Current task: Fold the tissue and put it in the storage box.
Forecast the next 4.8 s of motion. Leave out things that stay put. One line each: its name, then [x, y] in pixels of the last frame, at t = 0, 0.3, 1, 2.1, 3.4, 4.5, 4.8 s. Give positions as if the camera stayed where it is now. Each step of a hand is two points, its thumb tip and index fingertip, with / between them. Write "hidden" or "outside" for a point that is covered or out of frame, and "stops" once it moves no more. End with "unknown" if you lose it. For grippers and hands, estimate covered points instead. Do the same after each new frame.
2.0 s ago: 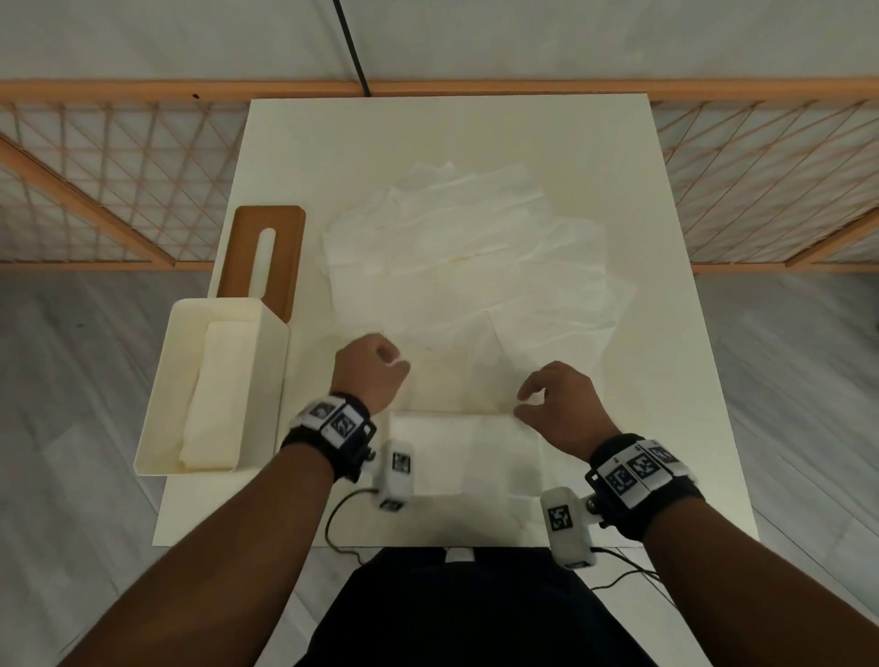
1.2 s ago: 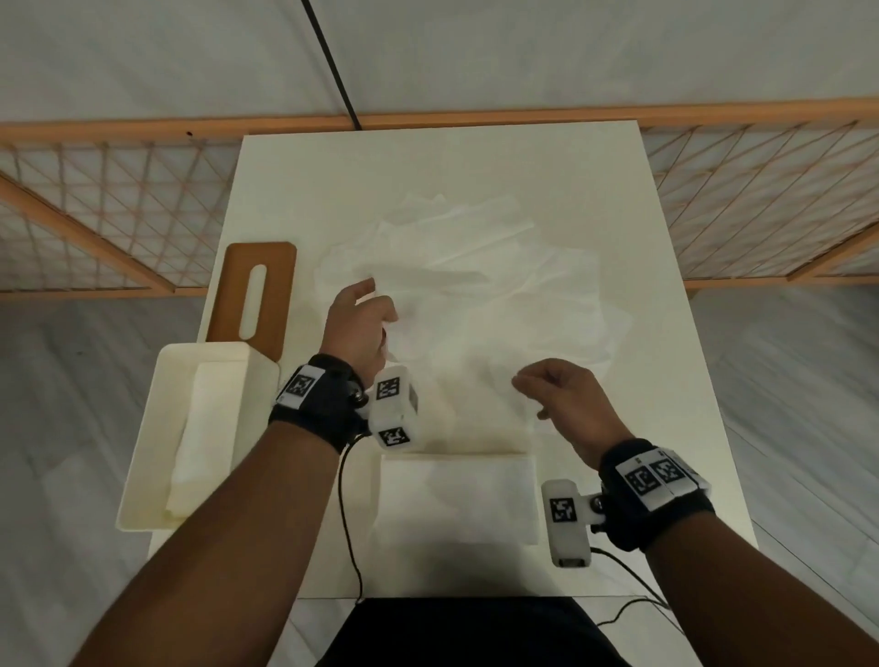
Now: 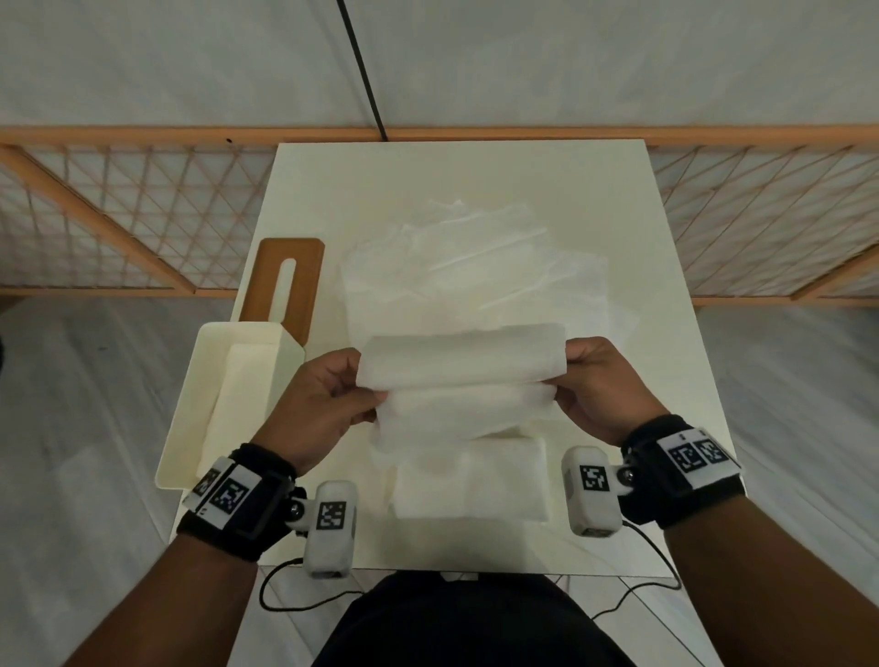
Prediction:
white tissue: [463, 382] [466, 380] [464, 405] [467, 477] stops
white tissue: hidden hidden hidden hidden [449, 268] [416, 391] [431, 368]
left hand: [385, 392]/[390, 372] [382, 395]/[368, 394] [352, 370]/[384, 386] [403, 473]/[406, 464] [445, 262]/[442, 263] [355, 386]/[325, 321] [359, 381]/[361, 348]
right hand: [530, 375]/[514, 361] [536, 371]/[523, 365] [555, 347]/[528, 362] [534, 473]/[521, 458] [545, 388]/[549, 388] [472, 366]/[463, 360] [501, 372]/[486, 356]

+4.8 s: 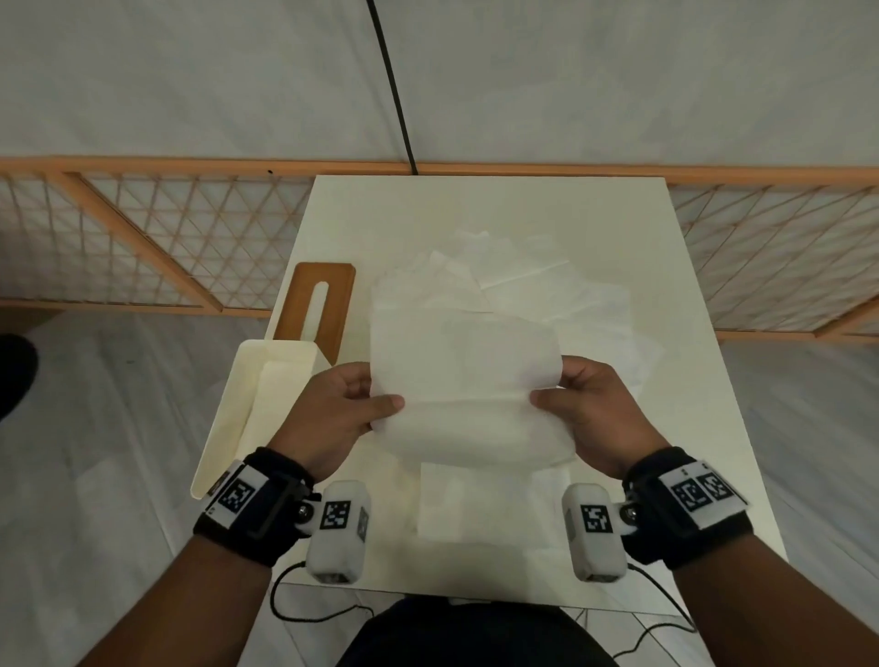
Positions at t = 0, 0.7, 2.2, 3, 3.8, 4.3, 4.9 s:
white tissue: [468, 389] [493, 422] [488, 506] stops
white tissue: hidden hidden [436, 324] [436, 313] [385, 369] [441, 406] [472, 425]
left hand: [395, 400]/[397, 369] [390, 386]/[422, 399] [432, 359]/[408, 347] [417, 306]/[433, 257] [370, 385]/[372, 306] [381, 386]/[395, 367] [400, 409]/[413, 382]
right hand: [533, 397]/[519, 380] [597, 382]/[563, 403] [549, 468]/[551, 449] [533, 381]/[534, 381] [429, 387]/[413, 380] [502, 397]/[489, 374] [540, 419]/[530, 414]

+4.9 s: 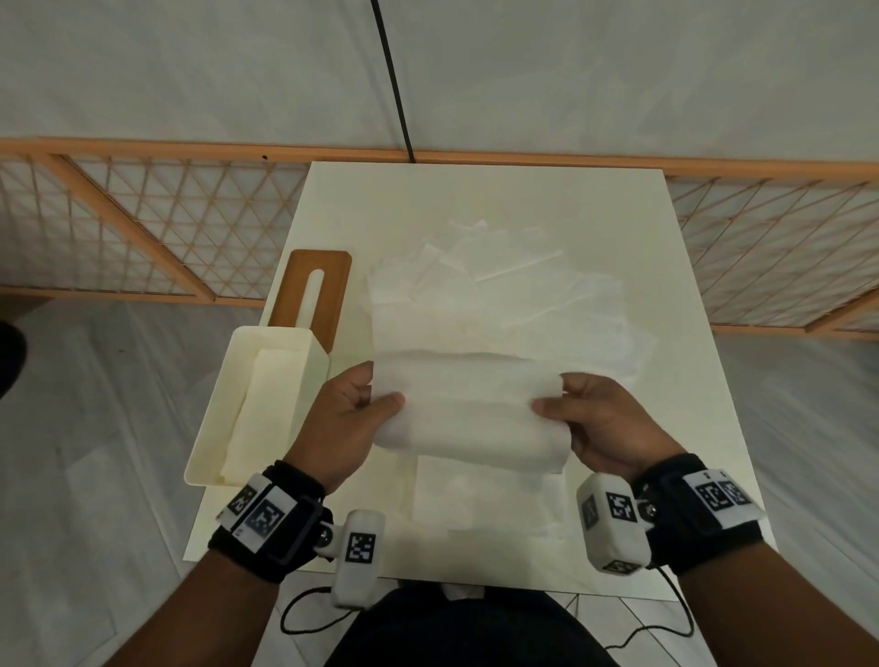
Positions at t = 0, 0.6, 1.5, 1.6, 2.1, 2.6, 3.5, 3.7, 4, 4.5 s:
white tissue: [470, 408] [470, 415] [486, 486] [487, 485] [480, 475] stops
white tissue: hidden hidden hidden hidden [423, 312] [430, 302] [416, 289] [415, 308] [430, 342] [474, 382]
left hand: [397, 395]/[409, 368] [370, 369]/[398, 393] [427, 478]/[428, 466] [430, 479]/[430, 469] [395, 334]/[372, 322] [398, 295]/[383, 298] [386, 307]/[377, 274] [367, 337]/[368, 287] [365, 347]/[355, 315] [386, 377]/[404, 357]
right hand: [536, 406]/[526, 402] [558, 392]/[543, 403] [550, 492]/[542, 470] [551, 492]/[543, 470] [544, 445]/[546, 428] [545, 422]/[549, 410] [483, 320]/[441, 350] [447, 329]/[421, 329] [487, 342]/[477, 318] [548, 369]/[535, 356]

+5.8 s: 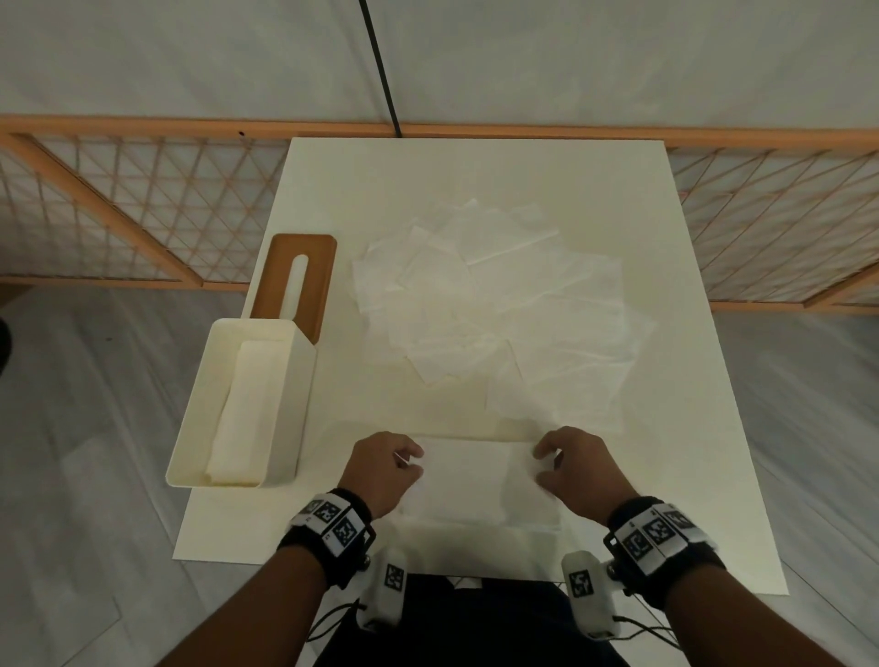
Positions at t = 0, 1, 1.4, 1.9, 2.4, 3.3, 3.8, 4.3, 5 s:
white tissue: hidden [428, 293] [417, 295] [425, 351] [462, 371] [477, 481] stops
left hand: [418, 465]/[420, 456] [415, 300]/[404, 310] [390, 287]/[406, 258] [355, 351]/[362, 312] [379, 367]/[392, 345] [419, 473]/[422, 460] [395, 355]/[373, 342] [386, 301]/[373, 310] [389, 301]/[364, 326]
right hand: [546, 480]/[538, 462] [555, 418]/[561, 407] [520, 343]/[509, 351] [488, 343]/[476, 330] [541, 356]/[525, 346] [542, 478]/[532, 464] [543, 451]/[542, 442] [554, 418]/[558, 412] [523, 419]/[527, 421]

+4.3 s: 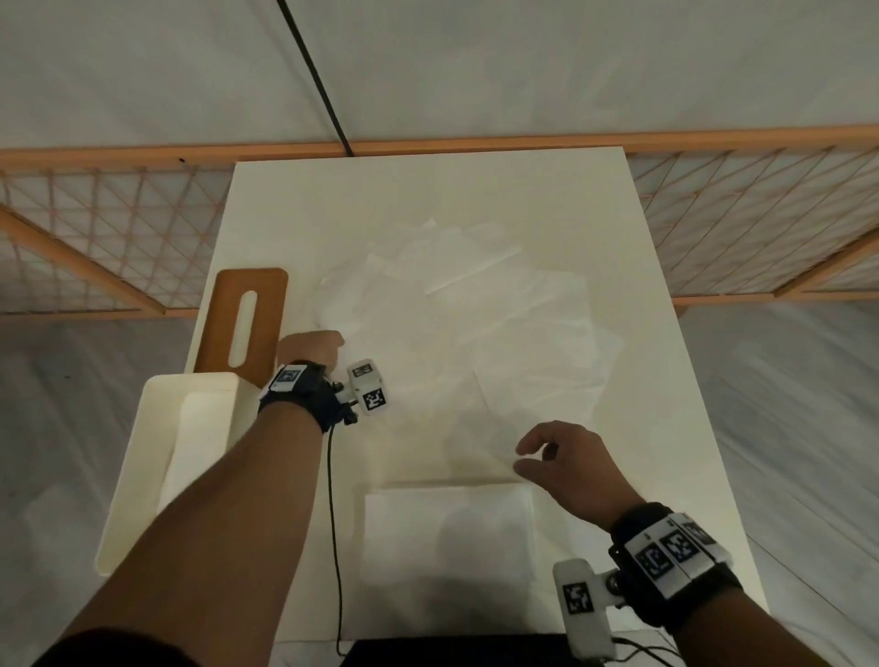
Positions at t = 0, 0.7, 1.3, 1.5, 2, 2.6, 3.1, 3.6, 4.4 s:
white tissue: [387, 337] [375, 346] [340, 343] [289, 351] [351, 442] [408, 476] [423, 542] [438, 543] [433, 544]
left hand: [340, 339]/[328, 348] [341, 341]/[318, 367] [309, 318]/[321, 281] [280, 356]/[282, 291] [269, 431]/[272, 396] [307, 471]/[314, 482] [349, 504]/[344, 501] [376, 515]/[377, 507] [396, 396]/[378, 400]
right hand: [519, 463]/[523, 457] [485, 470]/[489, 472] [456, 429]/[462, 426] [425, 376]/[411, 373] [411, 422]/[404, 400] [510, 431]/[497, 429] [501, 486]/[500, 479] [513, 515]/[506, 512] [514, 471]/[521, 464]

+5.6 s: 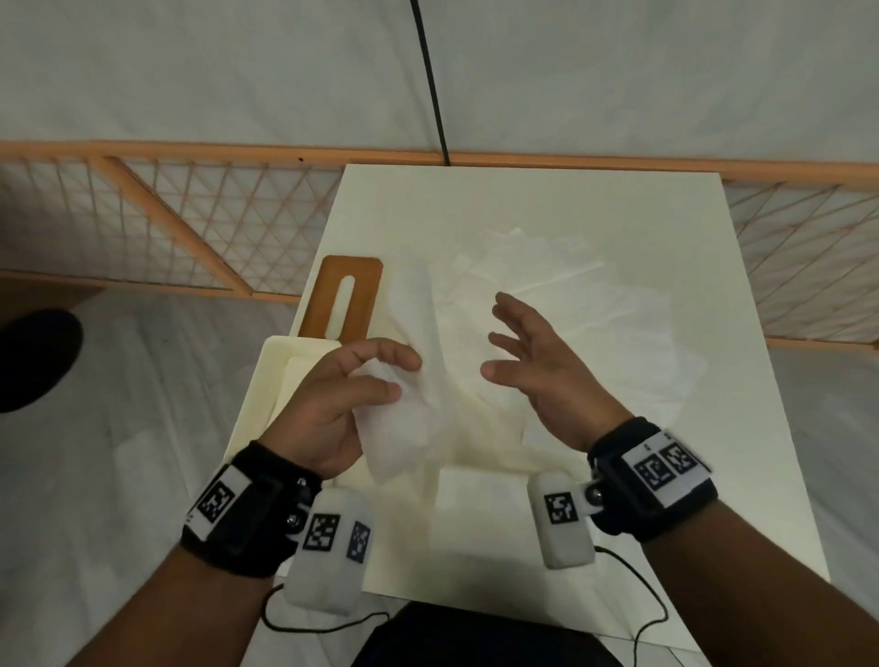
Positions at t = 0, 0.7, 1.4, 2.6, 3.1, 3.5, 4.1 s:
white tissue: [405, 371] [474, 393] [495, 400] [509, 514] [499, 522] stops
white tissue: hidden hidden hidden hidden [468, 336] [485, 333] [484, 360]
left hand: [398, 398]/[414, 370] [415, 412]/[402, 365] [428, 390]/[433, 385] [447, 485]/[452, 484] [455, 358]/[442, 375] [464, 306]/[464, 293] [398, 398]/[408, 373]
right hand: [485, 369]/[496, 293] [526, 378]/[517, 350] [561, 378]/[559, 373] [574, 503]/[571, 491] [578, 458]/[585, 449] [573, 428]/[578, 431] [530, 358]/[521, 337]

